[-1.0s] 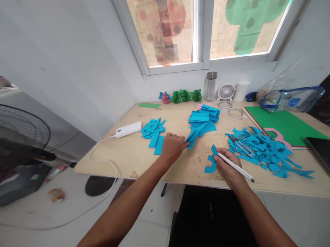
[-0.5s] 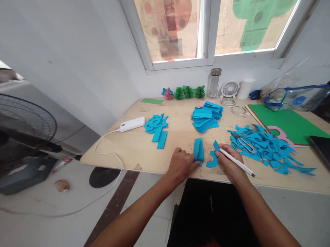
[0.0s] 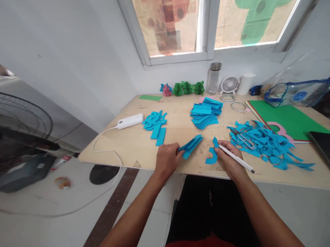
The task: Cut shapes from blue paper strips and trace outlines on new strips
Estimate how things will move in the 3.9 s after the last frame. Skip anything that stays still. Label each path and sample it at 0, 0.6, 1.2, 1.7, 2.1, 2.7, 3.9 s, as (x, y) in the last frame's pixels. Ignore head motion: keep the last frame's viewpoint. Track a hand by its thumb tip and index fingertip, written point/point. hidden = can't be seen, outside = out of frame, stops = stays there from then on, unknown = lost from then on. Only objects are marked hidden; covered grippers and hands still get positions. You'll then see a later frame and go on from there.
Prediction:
white pen: (236, 158) (219, 147) (196, 134) (222, 144) (218, 155) (220, 163) (215, 167)
curved blue paper template: (213, 152) (199, 149) (193, 144) (205, 145) (205, 153) (204, 156) (204, 156)
folded blue paper strip: (192, 148) (192, 157) (189, 171) (204, 158) stops
folded blue paper strip: (190, 143) (192, 147) (188, 138) (186, 134) stops
left hand: (181, 151)/(178, 156) (184, 168)/(187, 169) (181, 180)/(184, 183) (206, 168)/(202, 165) (197, 162)/(199, 156) (199, 166)/(202, 156) (201, 168)/(204, 159)
right hand: (214, 148)/(216, 144) (199, 143)/(199, 141) (190, 136)/(188, 134) (205, 139)/(205, 136) (205, 150)/(204, 147) (209, 154)/(205, 147) (207, 157)/(203, 149)

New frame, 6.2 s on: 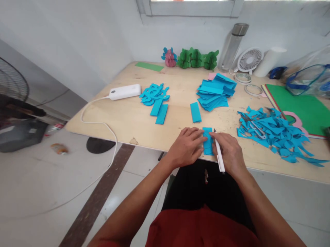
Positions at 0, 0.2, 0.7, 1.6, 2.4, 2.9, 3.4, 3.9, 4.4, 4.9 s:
left hand: (202, 150)/(208, 141) (202, 149)/(207, 141) (201, 149)/(207, 140) (205, 151)/(207, 141) (206, 155)/(208, 141) (206, 155)/(208, 141) (207, 154)/(208, 141) (207, 155)/(209, 140) (207, 152)/(207, 138) (206, 151)/(207, 138)

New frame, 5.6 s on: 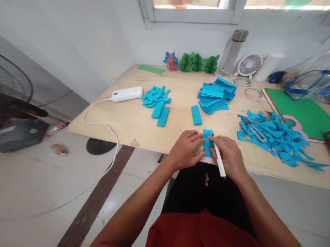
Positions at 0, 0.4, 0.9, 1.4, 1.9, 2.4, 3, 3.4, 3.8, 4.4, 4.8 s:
white pen: (219, 159) (219, 158) (218, 158) (217, 157) (215, 154) (214, 154) (214, 153) (215, 153) (217, 153) (221, 155) (223, 155)

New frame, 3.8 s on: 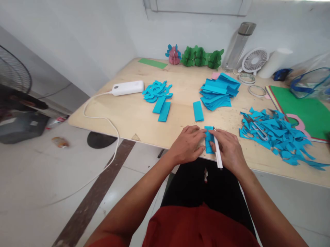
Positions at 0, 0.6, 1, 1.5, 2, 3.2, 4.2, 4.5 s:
white pen: (218, 150) (222, 152) (224, 152) (222, 151) (220, 154) (218, 152) stops
right hand: (212, 142)/(208, 132) (218, 145)/(211, 134) (219, 145)/(212, 134) (218, 146)/(211, 134) (214, 148)/(209, 134) (216, 147)/(210, 134) (214, 150)/(210, 133) (215, 150)/(210, 134)

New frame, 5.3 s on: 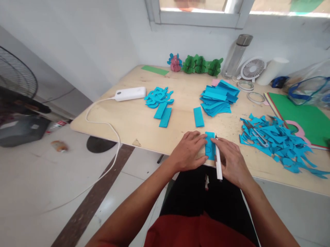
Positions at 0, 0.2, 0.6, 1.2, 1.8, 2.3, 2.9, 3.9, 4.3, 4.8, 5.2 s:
left hand: (207, 158)/(208, 145) (207, 158)/(208, 144) (207, 158)/(208, 144) (207, 159)/(209, 144) (203, 152)/(205, 147) (201, 153)/(207, 148) (201, 151)/(208, 144) (202, 151)/(207, 146) (202, 152)/(207, 146) (206, 154)/(207, 147) (206, 154)/(207, 147)

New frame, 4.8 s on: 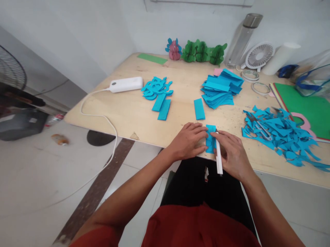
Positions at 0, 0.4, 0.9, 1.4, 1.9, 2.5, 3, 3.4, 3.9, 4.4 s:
white pen: (218, 153) (221, 154) (219, 154) (218, 154) (218, 155) (219, 156) (218, 156) (218, 156) (236, 131) (228, 126)
right hand: (216, 150)/(210, 135) (217, 149)/(212, 134) (215, 148)/(211, 136) (215, 148)/(211, 136) (215, 147)/(210, 136) (214, 148)/(210, 136) (214, 148)/(209, 136) (215, 148)/(210, 136) (219, 127)/(214, 125) (214, 123)/(213, 125)

